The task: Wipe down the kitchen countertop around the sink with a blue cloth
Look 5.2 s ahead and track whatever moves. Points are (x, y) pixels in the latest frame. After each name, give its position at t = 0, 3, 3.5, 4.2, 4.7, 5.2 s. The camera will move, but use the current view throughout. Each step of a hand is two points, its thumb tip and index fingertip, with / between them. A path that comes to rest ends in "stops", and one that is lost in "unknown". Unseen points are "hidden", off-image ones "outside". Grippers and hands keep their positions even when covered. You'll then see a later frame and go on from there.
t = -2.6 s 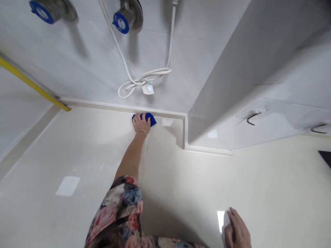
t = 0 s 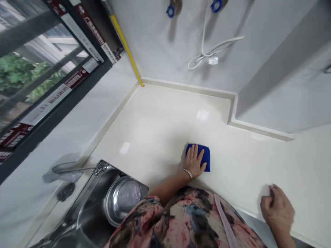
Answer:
blue cloth: (199, 157) (135, 101) (118, 130) (148, 149) (203, 153) (206, 151)
left hand: (204, 164)/(202, 149) (138, 100)/(132, 99) (121, 126)/(115, 127) (153, 150)/(146, 143) (209, 159)/(209, 146) (219, 159)/(215, 144)

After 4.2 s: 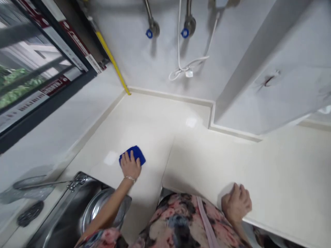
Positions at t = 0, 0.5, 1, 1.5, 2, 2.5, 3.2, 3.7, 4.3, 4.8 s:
blue cloth: (133, 157) (187, 158) (190, 156) (180, 141) (173, 133) (178, 134) (160, 143) (146, 125) (173, 109) (195, 132)
left hand: (137, 158)/(131, 151) (192, 164)/(192, 151) (202, 164)/(198, 149) (186, 150)/(192, 141) (185, 133)/(178, 123) (186, 130)/(185, 121) (166, 147)/(161, 134) (153, 124)/(146, 118) (180, 111)/(174, 103) (203, 141)/(201, 127)

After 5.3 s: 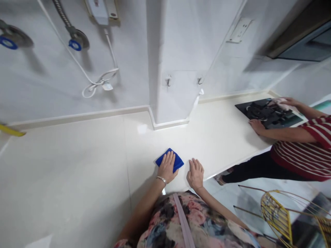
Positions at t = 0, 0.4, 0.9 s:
blue cloth: (170, 161) (153, 185) (131, 240)
left hand: (177, 169)/(175, 154) (161, 192)/(156, 175) (143, 233)/(124, 232)
right hand: (191, 171)/(189, 160) (192, 173)/(191, 163) (192, 178)/(187, 168)

